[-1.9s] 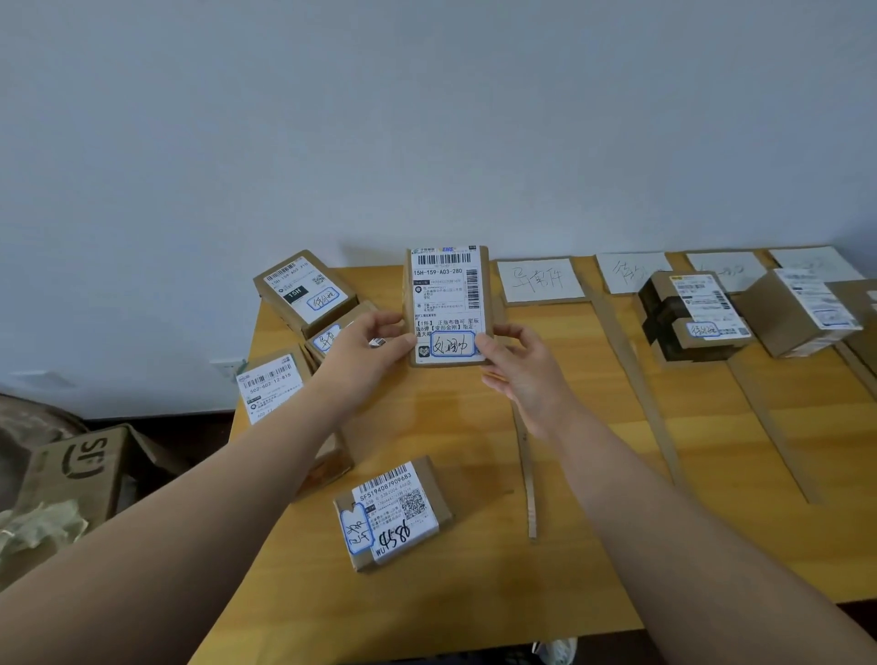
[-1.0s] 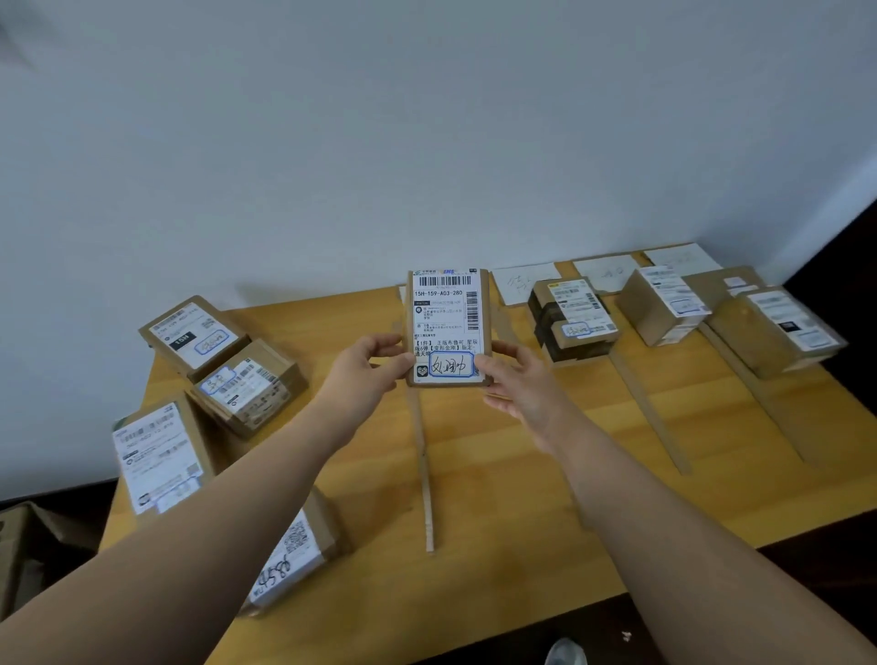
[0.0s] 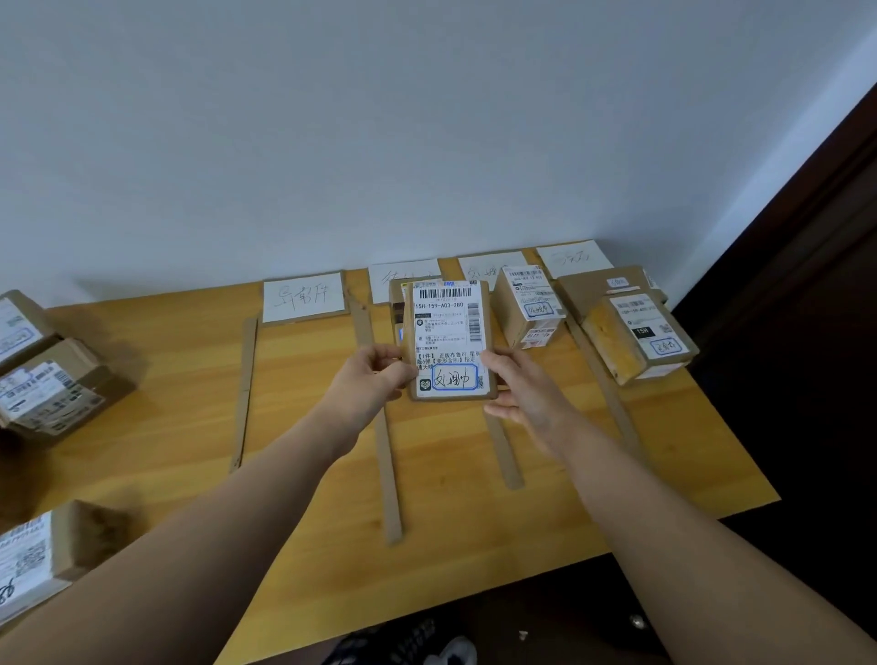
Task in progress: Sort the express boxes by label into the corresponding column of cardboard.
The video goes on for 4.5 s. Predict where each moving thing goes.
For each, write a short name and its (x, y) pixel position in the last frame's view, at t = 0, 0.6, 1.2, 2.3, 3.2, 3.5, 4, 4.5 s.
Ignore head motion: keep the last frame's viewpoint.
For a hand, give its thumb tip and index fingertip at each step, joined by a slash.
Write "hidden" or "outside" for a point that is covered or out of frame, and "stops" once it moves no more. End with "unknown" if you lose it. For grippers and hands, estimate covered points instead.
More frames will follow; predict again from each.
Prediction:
tall cardboard box with two-barcode label: (449, 340) (482, 365) (552, 383) (553, 374) stops
small cardboard box with black handwritten number: (48, 555) (48, 555) (48, 555) (48, 555) (48, 555) (48, 555) (51, 563) (100, 457)
left hand: (411, 368)/(405, 359) (417, 364)/(420, 366) (498, 366)/(498, 366) (468, 359)/(468, 354) (58, 426)/(72, 413) (22, 485)/(35, 467) outside/(12, 548) outside/(35, 427)
right hand: (478, 353)/(480, 353) (499, 356)/(502, 365) (578, 365)/(580, 377) (556, 330)/(555, 322) (169, 416)/(174, 405) (115, 456)/(123, 449) (80, 509)/(96, 517) (102, 453)/(158, 446)

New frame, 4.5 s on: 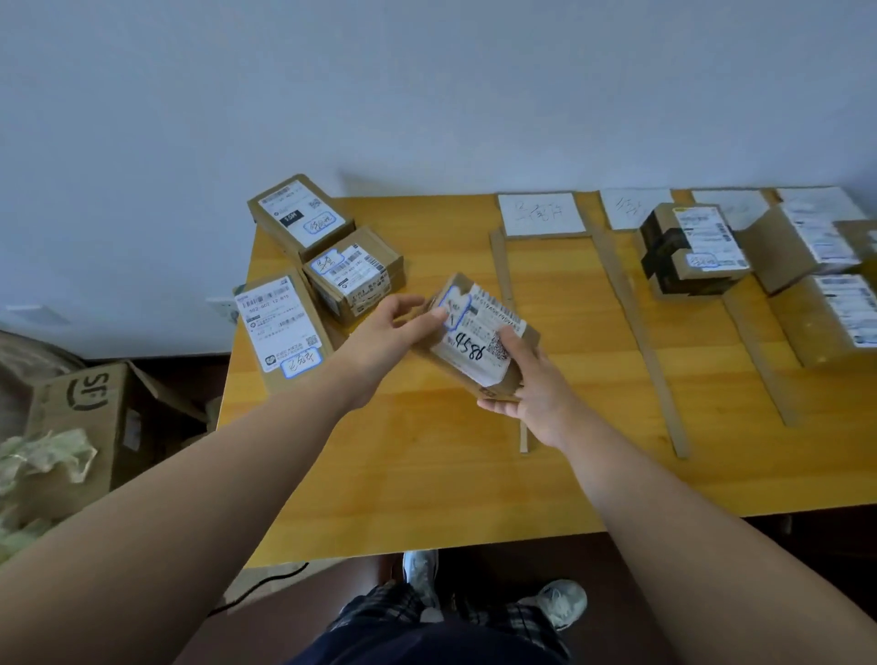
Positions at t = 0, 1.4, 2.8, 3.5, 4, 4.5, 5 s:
small cardboard box with black handwritten number: (478, 336) (535, 324) (557, 268) (570, 252) stops
left hand: (442, 307)/(430, 299) (533, 286)/(505, 269) (530, 231)/(524, 245) (516, 234)/(501, 241) (397, 280)/(376, 268) (343, 303)/(304, 267) (364, 296)/(300, 255)
right hand: (495, 331)/(498, 335) (564, 272)/(567, 279) (577, 237)/(580, 249) (599, 226)/(612, 206) (492, 261)/(491, 237) (426, 300)/(424, 284) (416, 287)/(413, 276)

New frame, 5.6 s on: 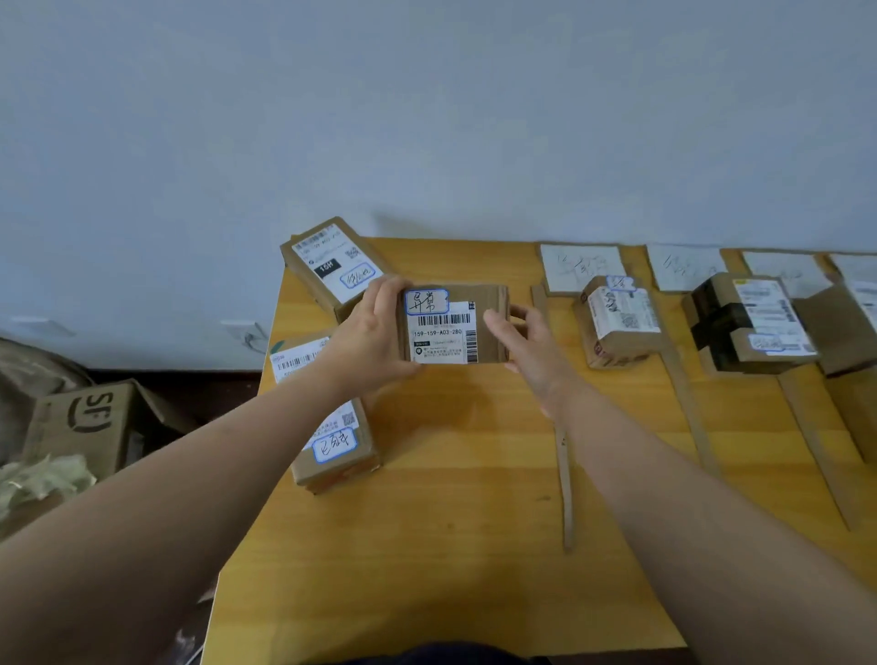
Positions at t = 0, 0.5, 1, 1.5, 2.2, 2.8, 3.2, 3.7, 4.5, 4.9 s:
squat cardboard box with labels on top and sides: (454, 324) (488, 314) (552, 332) (641, 370) (641, 405) (635, 395) stops
long cardboard box with red-printed tape: (323, 413) (323, 413) (323, 413) (323, 413) (323, 413) (323, 413) (323, 413) (323, 413) (335, 410) (399, 429)
left hand: (427, 364)/(411, 281) (456, 366)/(440, 259) (522, 382)/(498, 262) (588, 358)/(566, 317) (595, 402)/(578, 376) (593, 402)/(576, 378) (601, 388)/(578, 382) (515, 388)/(503, 367) (345, 413)/(306, 391) (404, 445)/(383, 442)
right hand: (483, 309)/(496, 306) (520, 303)/(530, 291) (589, 324)/(583, 316) (684, 356)/(676, 352) (670, 387)/(674, 397) (662, 373)/(675, 382) (671, 364)/(691, 363) (651, 364)/(653, 347) (465, 437)/(461, 425) (451, 451)/(456, 446)

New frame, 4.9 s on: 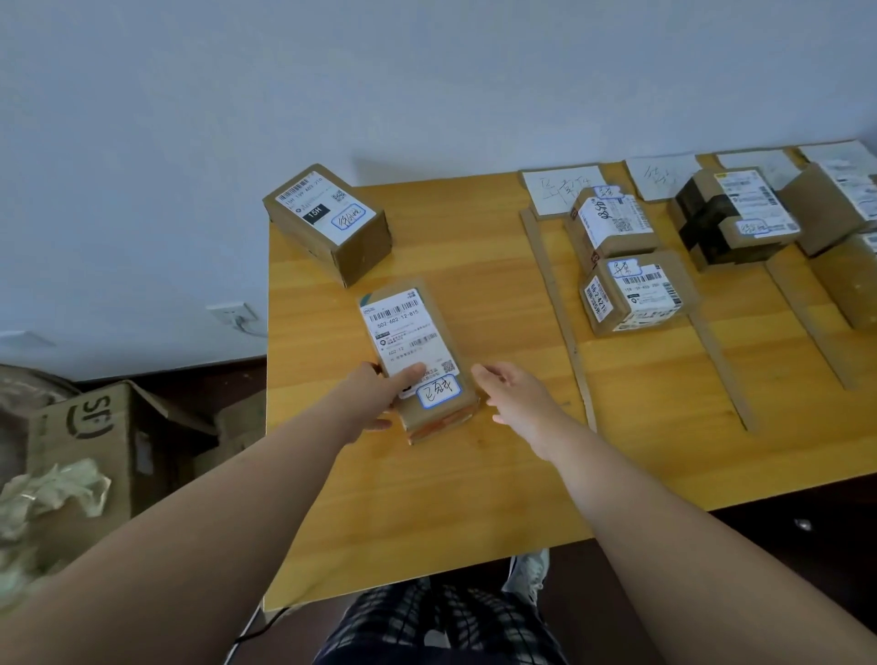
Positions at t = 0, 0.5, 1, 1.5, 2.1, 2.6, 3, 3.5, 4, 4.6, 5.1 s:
long cardboard box with red-printed tape: (417, 357) (456, 289) (491, 183) (602, 188) outside outside outside outside outside outside outside
left hand: (426, 367)/(403, 373) (460, 316)/(417, 299) (476, 226)/(438, 217) (582, 226)/(541, 217) outside/(838, 273) outside outside outside outside outside outside
right hand: (473, 363)/(476, 364) (503, 319)/(497, 304) (555, 238)/(538, 238) (672, 239)/(646, 243) outside outside outside outside outside outside outside

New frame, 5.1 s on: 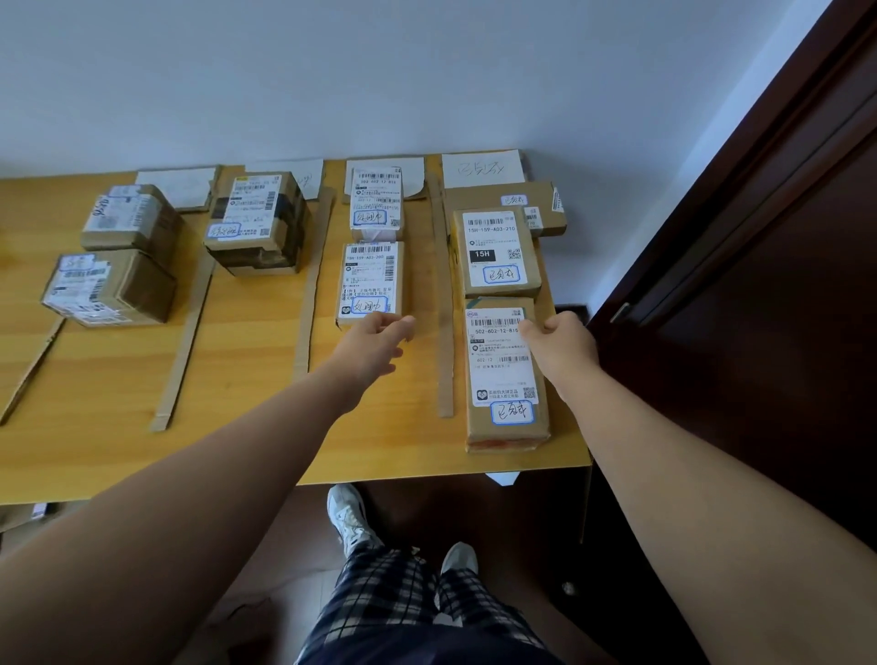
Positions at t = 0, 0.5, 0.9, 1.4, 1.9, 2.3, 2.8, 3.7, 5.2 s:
long cardboard box with red-printed tape: (504, 372) (489, 356) stops
cardboard box with black 15H label: outside outside outside outside outside outside outside outside (211, 278)
left hand: (410, 315)/(407, 321) (258, 220)/(267, 222) outside outside outside outside outside outside (73, 268)/(89, 277)
right hand: (526, 317)/(541, 322) (427, 234)/(441, 222) (110, 189)/(131, 181) outside outside outside outside outside (175, 255)/(222, 270)

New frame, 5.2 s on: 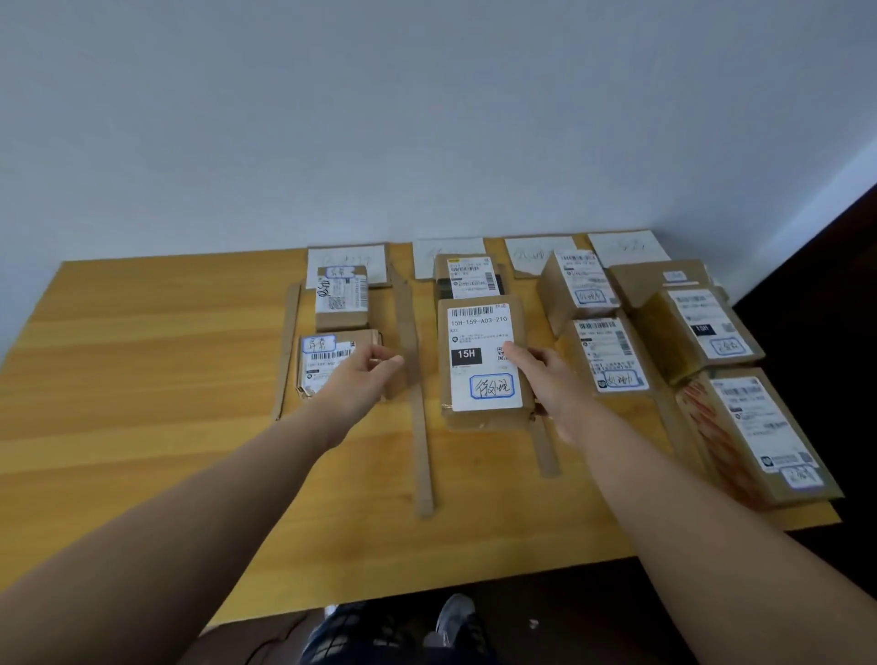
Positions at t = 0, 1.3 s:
cardboard box with black 15H label: (484, 358) (478, 385)
left hand: (400, 356)/(400, 363) (374, 361)/(377, 361)
right hand: (502, 342)/(512, 352) (500, 364)/(515, 378)

